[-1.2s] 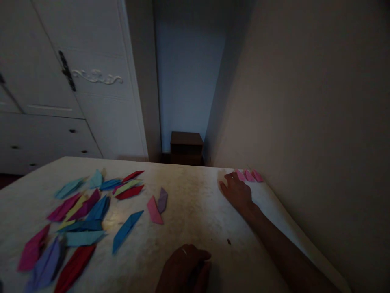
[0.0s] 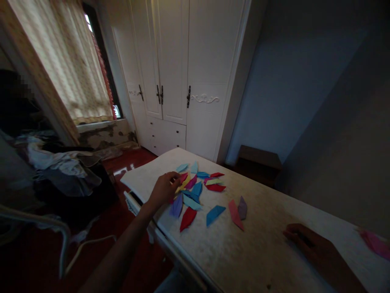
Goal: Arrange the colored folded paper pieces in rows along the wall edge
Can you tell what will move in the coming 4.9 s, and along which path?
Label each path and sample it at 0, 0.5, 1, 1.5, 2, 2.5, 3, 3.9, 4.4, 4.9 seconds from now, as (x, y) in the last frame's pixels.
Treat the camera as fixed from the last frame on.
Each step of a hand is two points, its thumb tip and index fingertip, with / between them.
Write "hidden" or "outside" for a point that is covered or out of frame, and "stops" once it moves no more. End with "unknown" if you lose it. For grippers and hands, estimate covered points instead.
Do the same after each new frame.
magenta paper boat: (183, 177) (182, 177) (179, 176) (217, 174) (326, 208) (345, 224) (347, 226) (350, 230) stops
left hand: (180, 179)/(182, 180) (180, 180)/(179, 176) (177, 178)/(176, 177) (219, 175)/(213, 176) (321, 208)/(318, 209) (334, 224)/(332, 223) (340, 223)/(330, 221) (353, 270)/(328, 259) (337, 287)/(316, 273) (269, 270)/(256, 268)
right hand: (286, 230)/(284, 232) (285, 230)/(284, 232) (284, 231)/(284, 233) (285, 236)/(283, 239) (282, 239)/(278, 237) (278, 237)/(274, 235) (276, 236)/(272, 237) (272, 247)/(269, 239) (264, 270)/(256, 247) (265, 255)/(270, 268)

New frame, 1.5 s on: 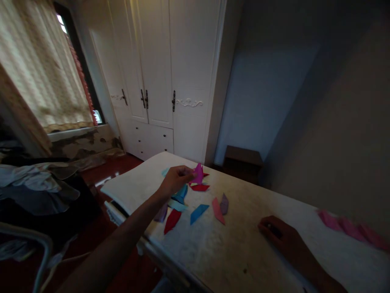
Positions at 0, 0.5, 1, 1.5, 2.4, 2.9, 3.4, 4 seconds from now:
magenta paper boat: (197, 174) (292, 196) (308, 208) (310, 210) (312, 213) stops
left hand: (199, 175)/(195, 176) (287, 196)/(286, 198) (301, 209)/(299, 208) (304, 208)/(298, 207) (308, 244)/(292, 239) (295, 260)/(282, 252) (243, 256)/(233, 257) (229, 248)/(221, 254)
right hand: (259, 225)/(259, 228) (258, 228)/(254, 227) (255, 226)/(252, 226) (253, 226)/(250, 227) (250, 236)/(247, 230) (244, 259)/(237, 239) (242, 244)/(248, 255) (206, 182)/(198, 178)

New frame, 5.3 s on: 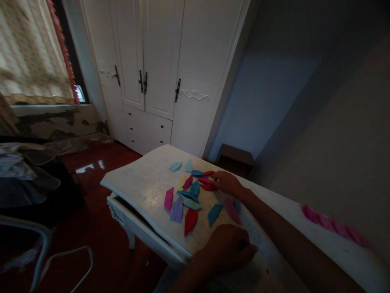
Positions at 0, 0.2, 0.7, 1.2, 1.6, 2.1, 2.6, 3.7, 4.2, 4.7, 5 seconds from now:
magenta paper boat: (205, 179) (204, 179) (204, 180) (205, 181) (215, 176) (228, 192) (245, 211) (298, 208) (296, 208) (298, 205) (299, 208)
left hand: (256, 251)/(245, 254) (255, 251)/(245, 254) (255, 249)/(244, 253) (253, 245)/(246, 250) (253, 244)/(245, 251) (235, 214)/(232, 220) (240, 212)/(239, 211) (250, 232)/(245, 242) (249, 232)/(246, 243) stops
right hand: (211, 181)/(211, 181) (208, 182)/(209, 183) (208, 183)/(208, 182) (209, 181)/(208, 182) (220, 178)/(220, 180) (239, 192)/(238, 179) (254, 206)/(248, 193) (304, 204)/(299, 208) (291, 216)/(291, 211) (288, 209)/(293, 205) (286, 209)/(291, 204)

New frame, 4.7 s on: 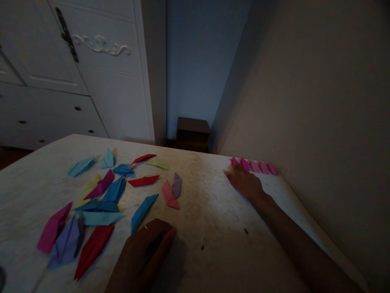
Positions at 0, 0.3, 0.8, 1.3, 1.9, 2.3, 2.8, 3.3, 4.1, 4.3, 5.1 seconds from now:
blue paper boat: (115, 190) (115, 190) (115, 190) (115, 190) (115, 190) (115, 190) (115, 190) (120, 190) (122, 181) (126, 186) (183, 197)
left hand: (173, 232)/(176, 240) (174, 230)/(176, 242) (170, 231)/(172, 241) (81, 242)/(86, 231) (64, 223)/(57, 203) (82, 220)/(96, 202) (104, 196)/(114, 185) (118, 200)/(122, 186) (104, 184)/(110, 169) (113, 190)/(119, 181) (184, 184)/(192, 186)
right hand: (227, 171)/(232, 164) (225, 171)/(230, 164) (201, 203)/(195, 203) (192, 226)/(188, 225) (190, 229)/(188, 225) (193, 227)/(188, 223) (192, 226)/(186, 225) (193, 225)/(185, 225) (193, 225)/(185, 225) (193, 225)/(185, 224) (194, 221)/(189, 228)

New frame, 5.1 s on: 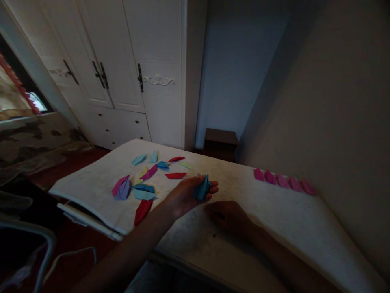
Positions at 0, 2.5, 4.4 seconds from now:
blue paper boat: (202, 189) (318, 206) (321, 208)
left hand: (204, 178)/(210, 180) (315, 210)/(319, 199) (227, 223)/(232, 224)
right hand: (210, 212)/(205, 217) (204, 209)/(204, 206) (212, 210)/(209, 211)

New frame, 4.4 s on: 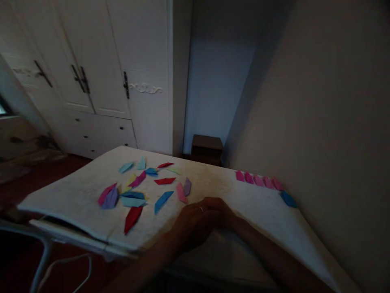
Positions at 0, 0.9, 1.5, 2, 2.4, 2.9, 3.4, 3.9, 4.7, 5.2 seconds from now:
blue paper boat: (152, 172) (152, 172) (147, 170) (150, 174) (153, 175) (169, 193) (182, 199) (221, 194) (271, 197) (272, 192)
left hand: (213, 219)/(217, 220) (183, 224)/(184, 225) (182, 221)/(183, 222) (182, 219)/(184, 221) (178, 213)/(184, 212) (165, 198)/(165, 192) (175, 204)/(174, 207) (183, 213)/(185, 218) (213, 235)/(216, 236) (213, 237)/(216, 235)
right hand: (200, 209)/(198, 211) (155, 174)/(155, 172) (150, 173)/(155, 172) (157, 175)/(156, 174) (158, 177)/(159, 177) (174, 194)/(178, 183) (178, 202)/(182, 204) (221, 191)/(220, 194) (274, 195)/(272, 192) (266, 200)/(266, 200)

